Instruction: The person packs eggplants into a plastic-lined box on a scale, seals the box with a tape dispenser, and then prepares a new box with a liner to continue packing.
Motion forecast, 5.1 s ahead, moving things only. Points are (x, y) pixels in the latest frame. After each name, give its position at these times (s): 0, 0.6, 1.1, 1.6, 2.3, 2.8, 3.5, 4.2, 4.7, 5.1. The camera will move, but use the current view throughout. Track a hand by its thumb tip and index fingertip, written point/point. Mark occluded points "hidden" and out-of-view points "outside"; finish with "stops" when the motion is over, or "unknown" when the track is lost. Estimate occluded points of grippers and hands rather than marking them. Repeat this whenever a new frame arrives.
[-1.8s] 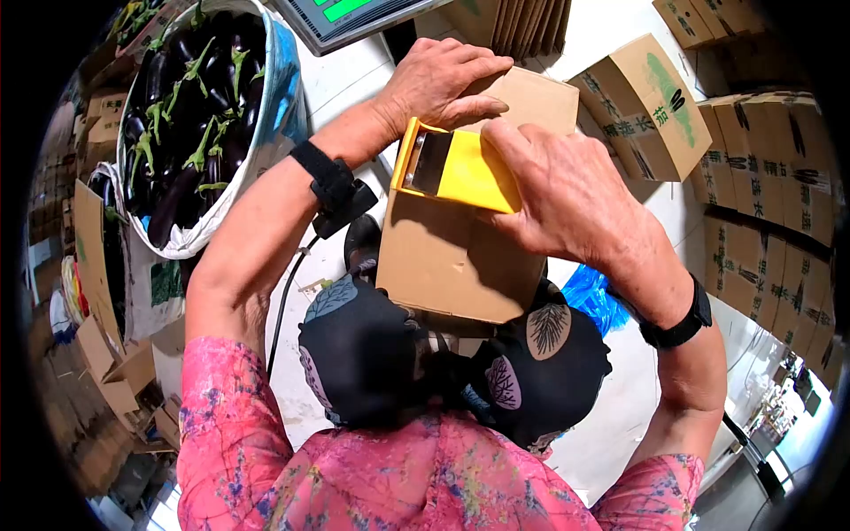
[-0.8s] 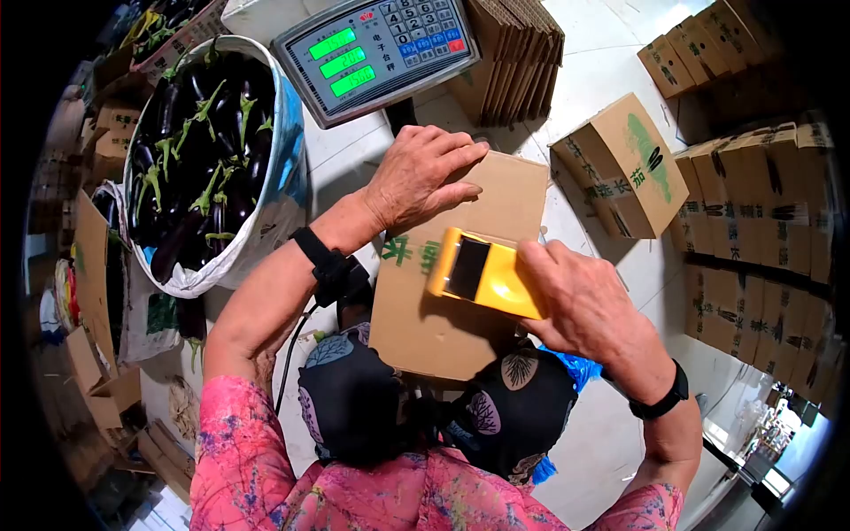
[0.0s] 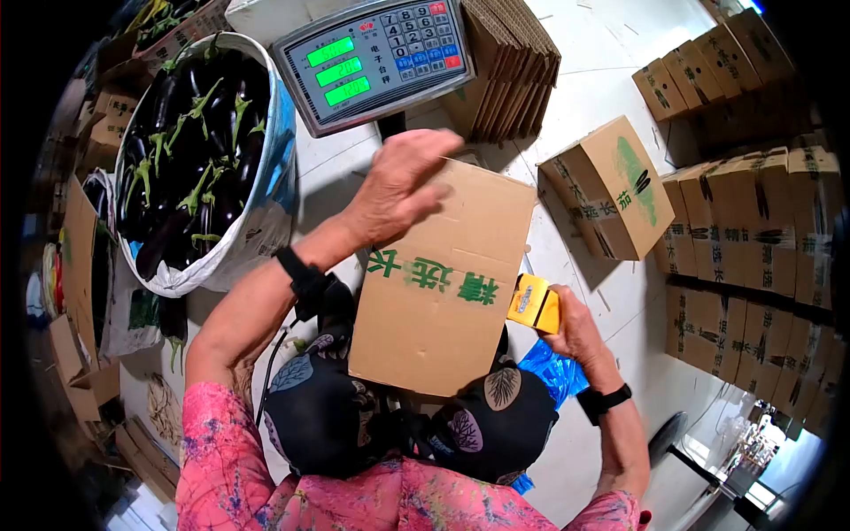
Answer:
cardboard box with green printed tape: (442, 279) (477, 275) (439, 251) (423, 243) (433, 245) (421, 243) (456, 260) (427, 247) (424, 246) (419, 248)
yellow tape dispenser: (535, 304) (567, 310) (416, 234) (450, 255) (510, 286) (507, 285) (495, 270) (479, 267) (539, 307) (531, 306)
left hand: (434, 189)/(443, 146) (434, 231)/(453, 234) (397, 179)/(417, 173) (376, 182)/(381, 169) (447, 248)/(453, 181) (375, 189)/(371, 165) (392, 210)/(408, 219) (417, 175)/(394, 154) (412, 169)/(396, 150) (412, 167)/(398, 148)
right hand: (542, 324)/(550, 294) (555, 337)/(582, 302) (436, 276)/(466, 230) (479, 297)/(499, 251) (512, 309)/(527, 280) (506, 305)/(523, 279) (519, 312)/(544, 276) (504, 307)/(526, 266) (543, 325)/(558, 302) (538, 327)/(555, 308)

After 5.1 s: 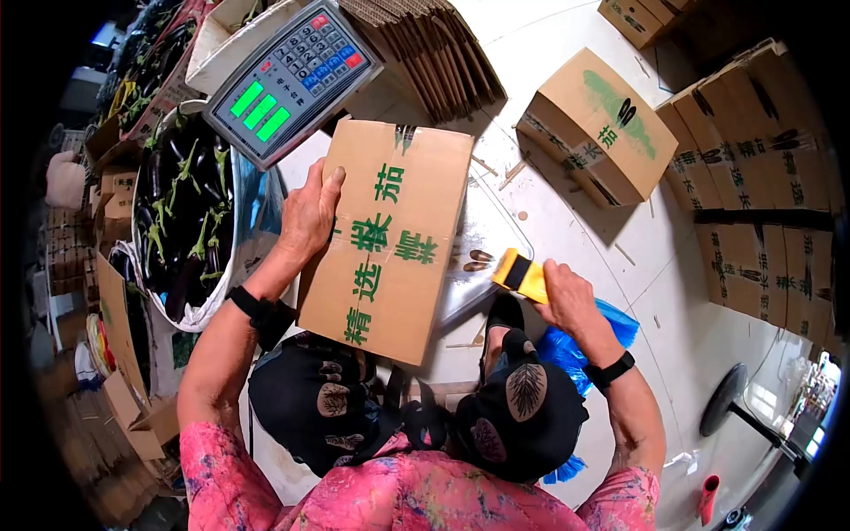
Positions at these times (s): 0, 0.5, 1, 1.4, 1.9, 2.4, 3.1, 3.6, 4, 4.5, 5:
cardboard box with green printed tape: (385, 242) (399, 239) (485, 271) (431, 284) (428, 243) (453, 258) (447, 265) (447, 265) (447, 265) (447, 265) (447, 257)
yellow tape dispenser: (522, 276) (504, 248) (588, 187) (429, 190) (552, 182) (560, 263) (378, 223) (347, 252) (395, 251) (400, 250) (406, 255)
left hand: (337, 171)/(330, 157) (351, 175)/(343, 150) (492, 296)/(517, 257) (333, 263)/(348, 277) (295, 208)/(318, 211) (340, 173)/(352, 160) (278, 216)/(311, 207) (280, 230)/(291, 232) (252, 231)/(259, 240) (306, 227)/(310, 230) (356, 233)/(352, 234)
right hand: (536, 298)/(549, 274) (514, 271)/(530, 248) (592, 181)/(575, 171) (419, 179)/(429, 184) (563, 162)/(538, 163) (561, 277)/(560, 240) (378, 299)/(395, 206) (372, 297)/(365, 231) (415, 296)/(418, 240) (425, 290)/(421, 235) (422, 289)/(422, 239)

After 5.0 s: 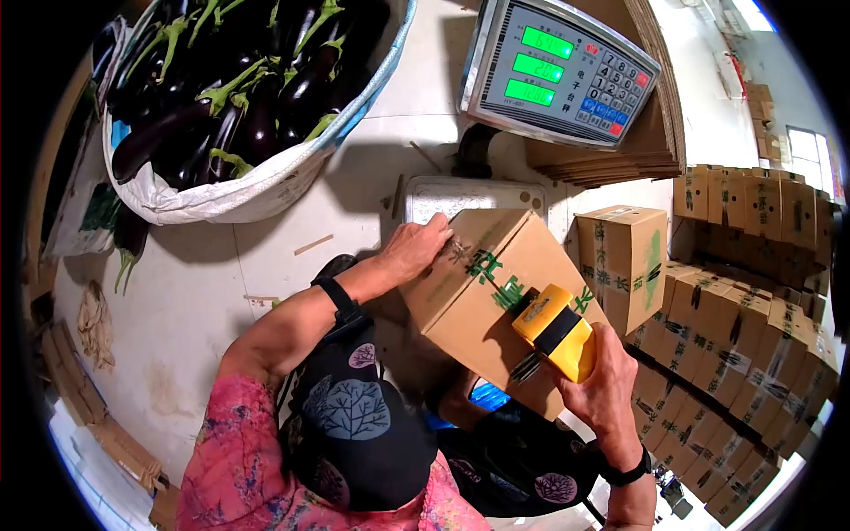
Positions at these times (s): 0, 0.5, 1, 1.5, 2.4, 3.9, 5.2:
cardboard box with green printed tape: (498, 303) (501, 301) (514, 328) (527, 330) (546, 340) (570, 356) (597, 373)
yellow tape dispenser: (555, 332) (568, 337) (550, 330) (533, 317) (595, 387) (546, 361) (554, 359)
left hand: (447, 234)/(438, 230) (472, 217)/(476, 203) (555, 271)/(555, 242) (567, 257)/(561, 248) (568, 257)/(561, 244) (597, 361)/(627, 334) (618, 343)/(640, 309)
right hand: (556, 367)/(588, 337) (567, 374)/(594, 334) (565, 375)/(596, 343) (561, 371)/(595, 343) (600, 409)/(621, 394) (553, 379)/(579, 367) (586, 353)/(592, 336)

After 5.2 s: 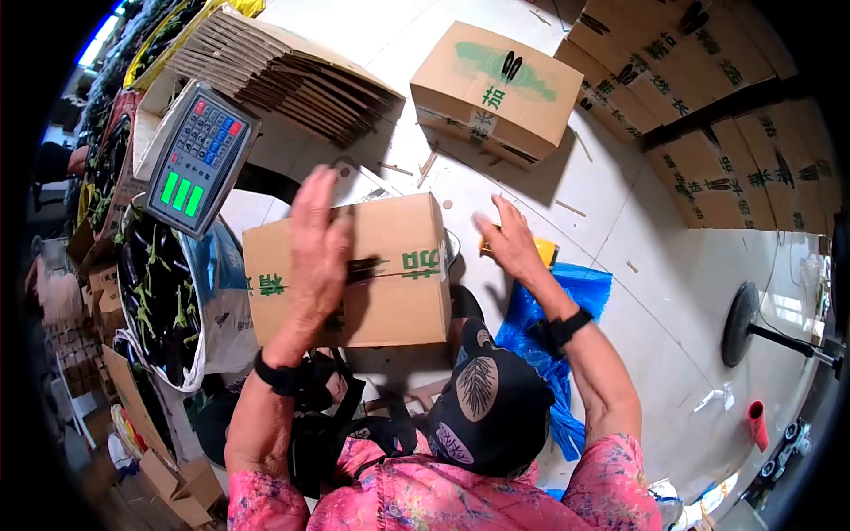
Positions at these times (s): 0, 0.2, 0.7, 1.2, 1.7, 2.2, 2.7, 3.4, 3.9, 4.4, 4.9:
cardboard box with green printed tape: (348, 272) (345, 274) (338, 280) (361, 279) (387, 242) (498, 62) (505, 41) (492, 39) stops
cardboard box marked 5+: hidden hidden hidden hidden hidden hidden hidden (279, 45) (248, 19) (243, 77) (286, 218)
left hand: (346, 223)/(330, 175) (324, 243)/(302, 205) (404, 255)/(377, 196) (272, 282)/(284, 271) (292, 267)/(303, 257) (353, 48)/(379, 66) (423, 22)/(394, 31) (291, 68)/(287, 51) (332, 23)/(328, 23) (341, 206)/(324, 177) (356, 417)/(355, 405)
right hand: (482, 224)/(496, 196) (450, 206)/(444, 190) (446, 200)/(417, 194) (452, 219)/(435, 218) (493, 210)/(458, 215) (601, 100)/(557, 102) (600, 105)/(574, 105) (486, 185)/(478, 195) (446, 237)/(445, 246) (419, 150)/(418, 152) (375, 191)/(365, 166)

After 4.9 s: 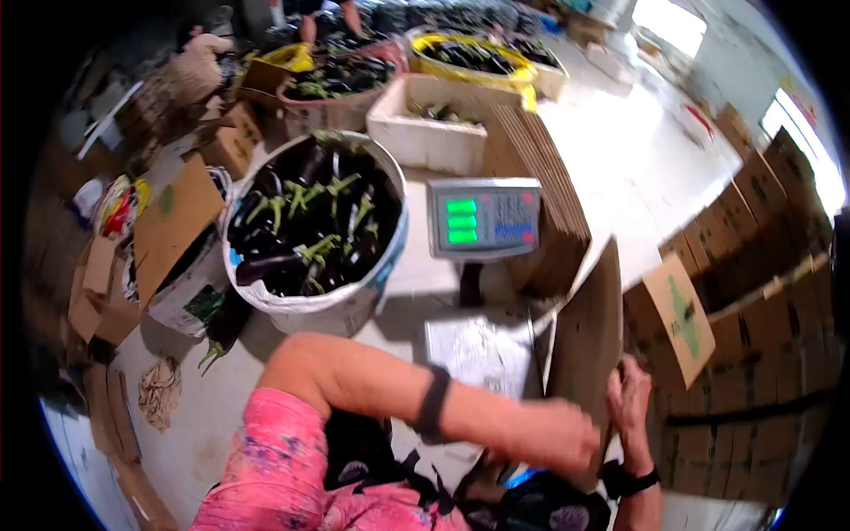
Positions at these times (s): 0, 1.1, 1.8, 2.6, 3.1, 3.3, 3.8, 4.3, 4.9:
cardboard box marked 5+: (587, 352) (539, 410) (498, 391) (508, 372) (497, 380) (501, 387) (500, 383) (490, 376) (506, 384)
left hand: (549, 462)/(564, 454) (515, 307)/(527, 273) (471, 384)/(484, 361) (465, 309)/(458, 282) (476, 293)/(479, 280) (490, 304)/(491, 295) (483, 296)/(488, 292) (480, 285)/(490, 295) (490, 296)/(493, 296)
right hand: (615, 373)/(615, 359) (584, 416)/(590, 406) (512, 373)/(505, 349) (564, 349)/(578, 323) (480, 433)/(530, 379) (503, 421)/(544, 377) (574, 391)/(618, 366) (562, 379)/(590, 374) (596, 441)/(611, 429)

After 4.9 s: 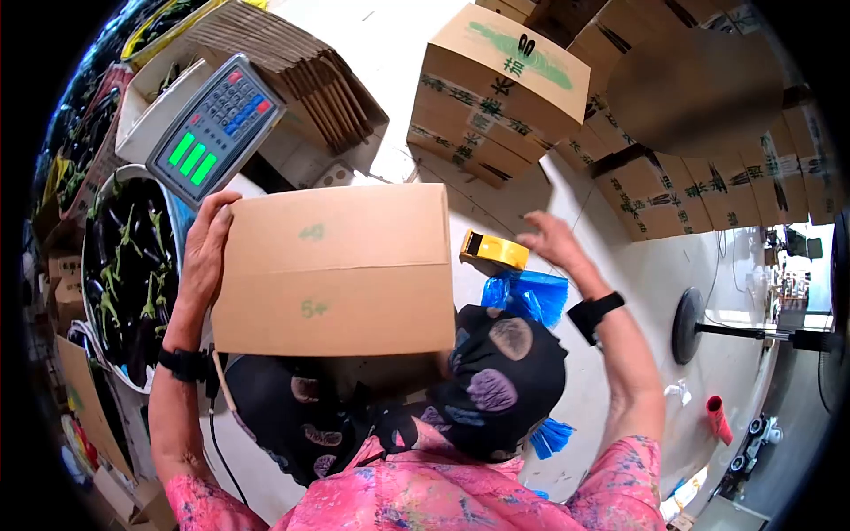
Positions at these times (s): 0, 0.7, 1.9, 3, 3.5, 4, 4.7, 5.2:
yellow tape dispenser: (494, 252) (521, 200) (247, 241) (221, 261) (209, 267) (219, 263) (226, 260) (220, 267)
cardboard box marked 5+: (335, 269) (335, 273) (271, 284) (202, 312) (202, 312) (202, 312) (303, 275) (314, 277)
left hand: (227, 208)/(238, 202) (228, 207)/(238, 199) (223, 345)/(219, 329) (186, 252)/(210, 266) (181, 254)/(195, 271) (158, 268)/(166, 282) (251, 262)/(252, 268) (252, 260)/(256, 261)
right hand: (516, 241)/(525, 217) (512, 210)/(521, 200) (302, 287)/(285, 210) (270, 294)/(260, 212) (270, 295)/(237, 224) (279, 288)/(254, 220) (275, 285)/(265, 223) (272, 281)/(260, 225)

